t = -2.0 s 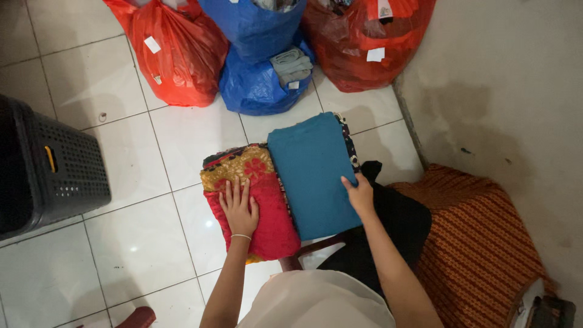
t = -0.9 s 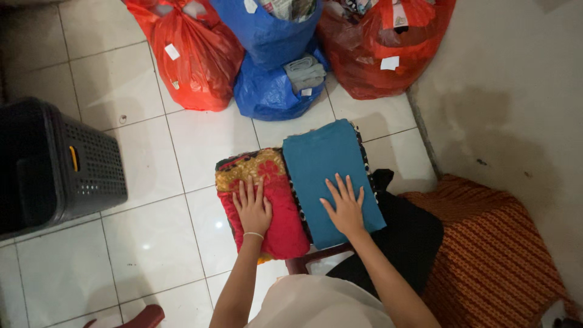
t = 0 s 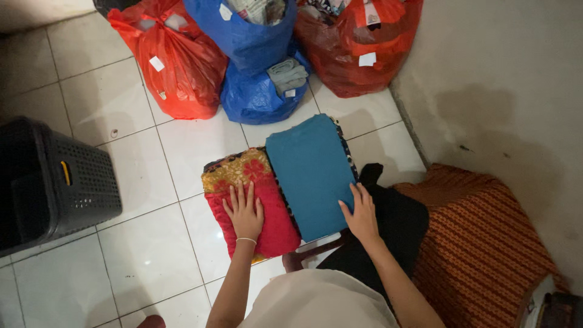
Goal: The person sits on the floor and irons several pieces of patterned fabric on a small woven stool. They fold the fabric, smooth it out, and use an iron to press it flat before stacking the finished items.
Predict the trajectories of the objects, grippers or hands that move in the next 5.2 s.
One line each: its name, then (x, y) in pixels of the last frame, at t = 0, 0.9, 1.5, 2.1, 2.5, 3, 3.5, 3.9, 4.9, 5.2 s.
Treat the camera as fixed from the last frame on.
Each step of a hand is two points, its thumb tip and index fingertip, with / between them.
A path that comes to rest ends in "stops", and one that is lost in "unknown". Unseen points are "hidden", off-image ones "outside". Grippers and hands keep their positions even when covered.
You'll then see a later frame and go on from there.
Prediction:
folded teal cloth: (312, 177) (312, 177) (316, 180) (316, 178) (317, 175) (371, 220) (502, 269) (479, 282) stops
left hand: (258, 200)/(251, 182) (256, 203)/(250, 186) (258, 201)/(251, 185) (255, 207)/(256, 198) (288, 229)/(289, 228) (352, 198)/(375, 197) (444, 237)/(451, 239) (315, 216)/(312, 198) (299, 221)/(317, 200) (312, 236)/(319, 209)
right hand: (342, 202)/(353, 184) (342, 199)/(356, 189) (358, 208)/(367, 199) (333, 218)/(339, 218) (326, 212)/(329, 206) (391, 252)/(391, 234) (466, 306)/(474, 298) (418, 286)/(412, 292) (341, 227)/(337, 223) (324, 222)/(323, 217)

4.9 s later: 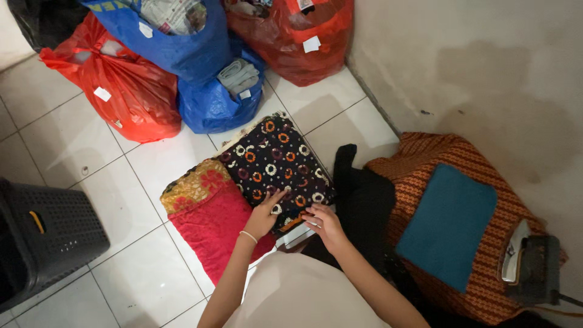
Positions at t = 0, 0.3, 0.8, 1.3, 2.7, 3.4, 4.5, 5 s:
black cloth with ring pattern: (277, 171) (277, 171) (274, 176) (273, 179) (279, 176) (305, 180) outside (534, 280)
left hand: (275, 214)/(286, 189) (291, 225)/(291, 198) (262, 215)/(250, 202) (262, 215)/(249, 202) (265, 198)/(270, 194) (296, 186)/(299, 175) (508, 222)/(542, 218) (402, 246)/(412, 247)
right hand: (316, 210)/(313, 207) (298, 209)/(298, 204) (313, 198)/(325, 197) (318, 191)/(329, 187) (304, 211)/(299, 216) (373, 194)/(371, 191) outside (453, 310)/(460, 296)

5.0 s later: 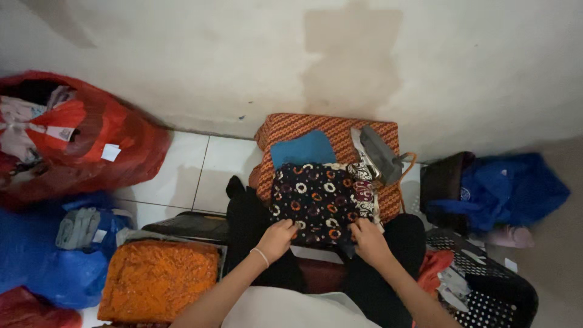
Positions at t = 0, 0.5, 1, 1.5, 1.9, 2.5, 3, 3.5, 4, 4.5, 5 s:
black cloth with ring pattern: (321, 202) (326, 203) (318, 173) (322, 175) (322, 178) (323, 186) (260, 240) (183, 317) outside outside (161, 288)
left hand: (291, 238)/(296, 230) (293, 208)/(290, 204) (301, 176)/(300, 160) (293, 181)/(281, 168) (287, 192)/(285, 191) (276, 197)/(285, 205) (233, 218)/(259, 213) (149, 315)/(166, 292) outside outside (132, 316)/(142, 302)
right hand: (358, 241)/(351, 228) (364, 211)/(358, 198) (328, 171)/(333, 157) (339, 199)/(347, 191) (334, 193)/(330, 194) (332, 187)/(337, 187) (276, 218)/(278, 205) (190, 295)/(184, 279) outside/(167, 314) outside/(158, 320) (179, 270)/(177, 254)

